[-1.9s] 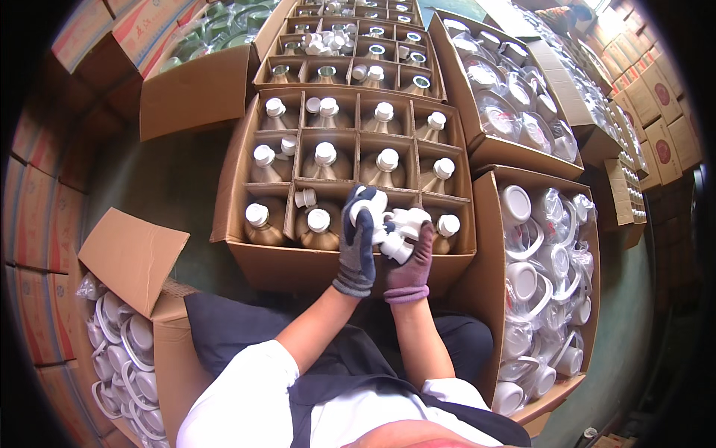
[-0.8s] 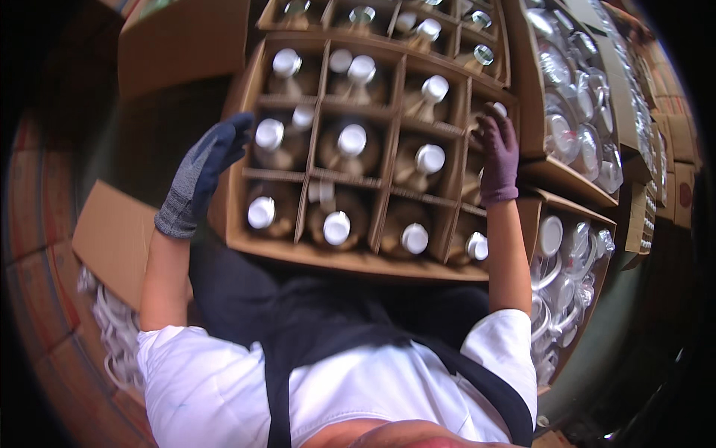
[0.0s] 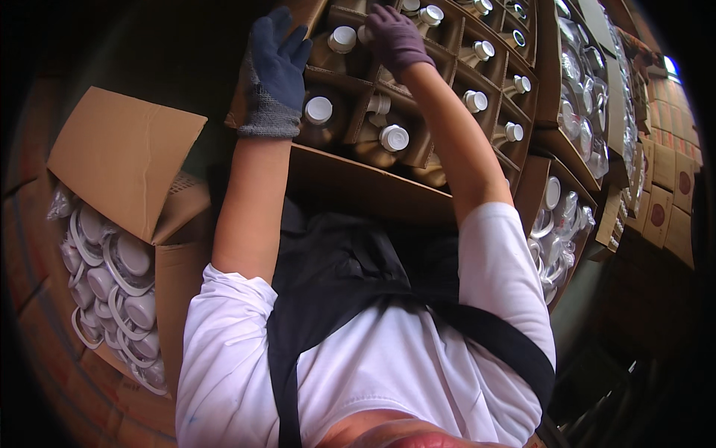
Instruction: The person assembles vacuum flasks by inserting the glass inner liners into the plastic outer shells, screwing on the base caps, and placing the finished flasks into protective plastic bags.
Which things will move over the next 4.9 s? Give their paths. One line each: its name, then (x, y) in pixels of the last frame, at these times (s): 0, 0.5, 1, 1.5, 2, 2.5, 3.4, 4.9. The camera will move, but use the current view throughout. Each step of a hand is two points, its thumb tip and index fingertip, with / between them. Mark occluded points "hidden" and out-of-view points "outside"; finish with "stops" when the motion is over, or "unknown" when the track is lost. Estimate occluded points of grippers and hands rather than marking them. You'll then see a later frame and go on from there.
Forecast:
white plastic stopper: (365, 35) outside hidden hidden hidden hidden hidden hidden
white plastic stopper: (379, 104) (379, 104) (379, 104) (425, 29) outside hidden hidden hidden
left hand: (260, 24)/(279, 13) (266, 33)/(291, 24) (252, 33)/(281, 24) (256, 28)/(283, 19) (259, 22)/(285, 12) (259, 22)/(287, 15) (273, 40)/(294, 33) (459, 442)/(473, 445)
right hand: (365, 34)/(365, 14) outside (391, 100)/(390, 81) (376, 118)/(372, 95) outside (395, 2)/outside (502, 141)/(519, 114) (515, 287)/(531, 283)

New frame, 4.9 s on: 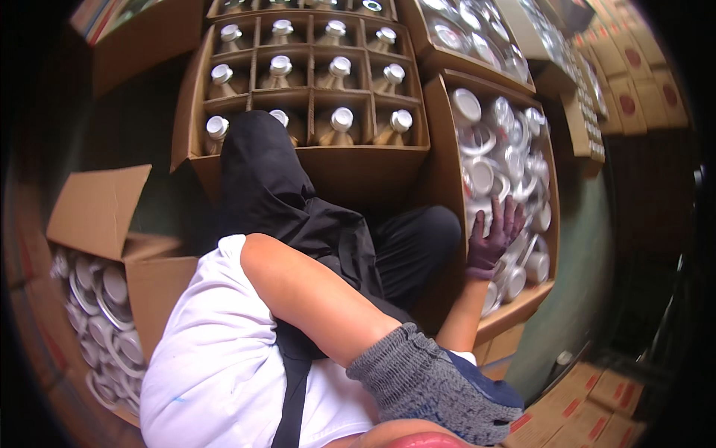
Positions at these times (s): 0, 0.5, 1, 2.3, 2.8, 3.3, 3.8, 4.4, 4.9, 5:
beige plastic flask shell: (510, 282) (510, 282) (492, 299) (285, 235) (316, 321) (293, 241) (282, 247) (291, 255) (297, 268) (294, 264)
round beige base cap: hidden hidden hidden (142, 165) (175, 258) (172, 238) (174, 229) (174, 247) stops
clear plastic bag: hidden hidden (474, 284) (270, 174) (87, 266) (129, 255) (151, 206) hidden hidden hidden
left hand: (469, 414)/(496, 414) (282, 212)/(307, 188) (270, 224)/(287, 203) (128, 162)/(135, 140) (88, 286)/(82, 275) (176, 243)/(166, 224) (221, 245)/(218, 231) (166, 229)/(160, 204) (177, 236)/(163, 214) (176, 235)/(162, 213)
right hand: (481, 213)/(496, 199) (482, 252)/(516, 241) (501, 265)/(508, 250) (457, 202)/(464, 186) (423, 211)/(422, 202) (402, 164)/(395, 148) (417, 176)/(412, 160) (421, 273)/(438, 202) (429, 292)/(425, 238) (407, 302)/(418, 237)

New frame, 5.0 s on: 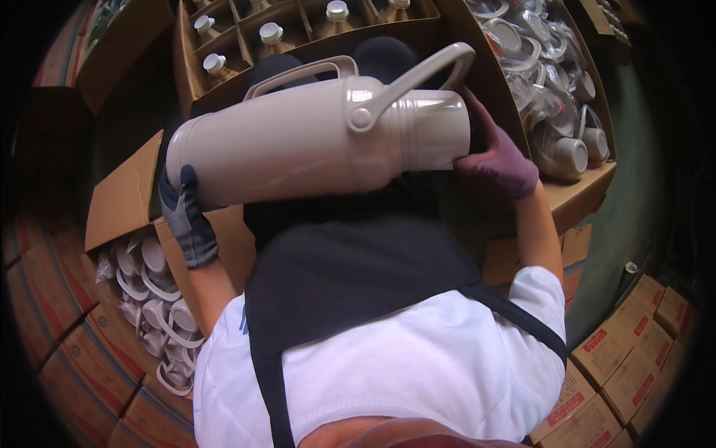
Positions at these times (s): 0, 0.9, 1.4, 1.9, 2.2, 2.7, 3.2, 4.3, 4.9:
beige plastic flask shell: (313, 140) (310, 133) (290, 111) (261, 83) (291, 63) (317, 61) (293, 66) (301, 63) (323, 69)
round beige base cap: (180, 162) (183, 173) (175, 182) (137, 84) outside outside (252, 0) outside (170, 44)
left hand: (186, 165)/(173, 157) (182, 169)/(181, 157) (184, 154)/(182, 148) (162, 65)/(127, 63) outside (355, 0)/outside (181, 15)/outside outside (162, 75)/(182, 54)
right hand: (463, 167)/(455, 93) (321, 36)/(296, 39) (501, 83)/(451, 70) (352, 181)/(358, 140) (320, 163)/(307, 132) (326, 150)/(305, 124) (288, 28)/outside outside outside

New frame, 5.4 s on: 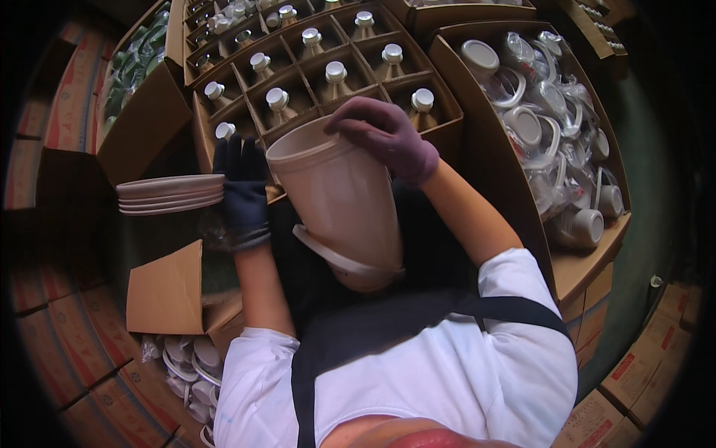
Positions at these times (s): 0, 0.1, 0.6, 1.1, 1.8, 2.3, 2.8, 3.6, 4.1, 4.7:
beige plastic flask shell: (341, 207) (336, 194) (349, 203) (374, 248) (362, 256) (362, 256) (362, 256) (358, 223) (360, 224) (366, 244)
round beige base cap: (170, 194) (167, 178) (207, 152) (182, 162) (182, 131) (114, 134) (118, 234) (256, 197) (239, 208) (213, 210)
silvered glass liner: (422, 112) (422, 113) (421, 119) (422, 84) (421, 4) outside (180, 89) (327, 118) (332, 136) (343, 141)
left hand: (211, 172)/(221, 142) (208, 164)/(219, 132) (254, 148)/(279, 120) (222, 177)/(303, 123) (235, 125)/(270, 96) (227, 48)/(176, 17) (150, 136)/(197, 80) (250, 165)/(269, 126) (280, 176)/(289, 144) (283, 171)/(284, 137)
right hand: (342, 127)/(336, 121) (378, 89)/(371, 79) (418, 124)/(413, 98) (417, 84)/(426, 51) outside (353, 250)/(275, 143) (388, 265)/(357, 251) (361, 149)/(375, 102) (370, 136)/(365, 88) (394, 99)/(372, 95)

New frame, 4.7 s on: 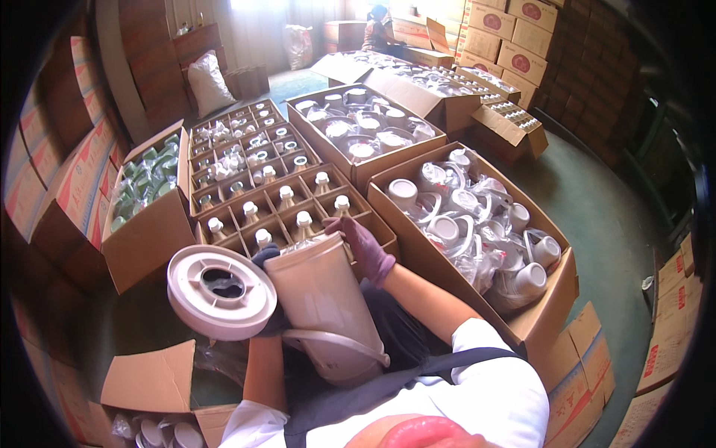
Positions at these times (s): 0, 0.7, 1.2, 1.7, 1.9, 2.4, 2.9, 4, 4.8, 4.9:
beige plastic flask shell: (327, 308) (317, 294) (314, 293) (311, 285) (311, 285) (311, 287) (320, 292) (308, 288) (309, 297) (306, 299)
round beige base cap: (222, 291) (190, 282) (210, 217) (284, 186) (298, 214) (297, 229) (309, 230) (293, 232) (301, 240) (295, 242)
silvered glass liner: (308, 243) (299, 246) (294, 250) (299, 240) (299, 240) hidden hidden hidden hidden hidden
left hand: (272, 269)/(272, 251) (270, 268)/(262, 248) (189, 243)/(196, 229) (257, 212)/(238, 172) (252, 230)/(260, 195) (251, 242)/(262, 215) (272, 239)/(278, 226) (245, 239)/(246, 221) (287, 242)/(284, 229) (278, 249)/(279, 232)
right hand: (337, 224)/(325, 226) (319, 257)/(288, 260) (304, 268)/(288, 259) (342, 148)/(306, 152) (347, 176)/(316, 170) (346, 197)/(312, 189) (348, 196)/(311, 203) (389, 185)/(335, 192) (329, 195)/(295, 213) (331, 199)/(298, 213)

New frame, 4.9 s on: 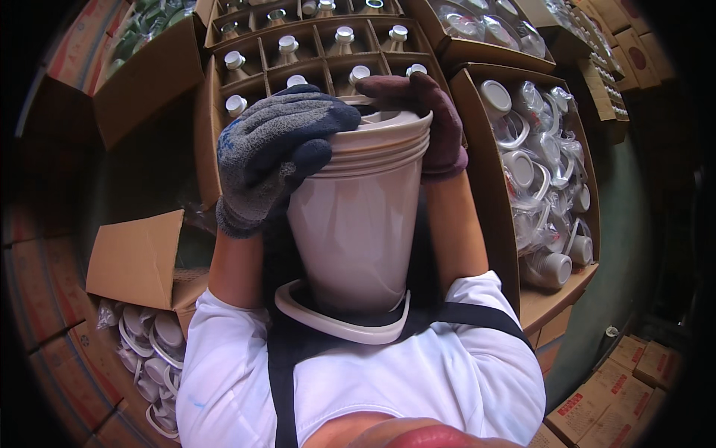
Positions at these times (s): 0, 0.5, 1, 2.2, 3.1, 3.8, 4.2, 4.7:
beige plastic flask shell: (356, 235) (391, 277) (405, 281) (423, 249) (412, 271) (417, 203) (411, 205) (403, 205)
round beige base cap: (364, 132) (440, 175) (460, 197) (479, 176) (494, 223) (469, 113) (454, 121) (441, 115)
clear plastic bag: (199, 216) (199, 216) (199, 216) (199, 216) (199, 216) (199, 216) (219, 224) (182, 240)
left hand: (337, 150)/(344, 115) (400, 156)/(424, 145) (372, 216)/(383, 202) (377, 259)/(371, 231) (355, 295)/(360, 251) (296, 205)/(270, 176) (222, 209)/(218, 206) (220, 231)/(204, 225)
right hand: (439, 81)/(376, 79) (476, 229)/(460, 199) (495, 291)/(480, 273) (494, 216)/(498, 202) (506, 264)/(480, 242) (450, 116)/(448, 110) (438, 91)/(431, 94) (438, 82)/(431, 80)

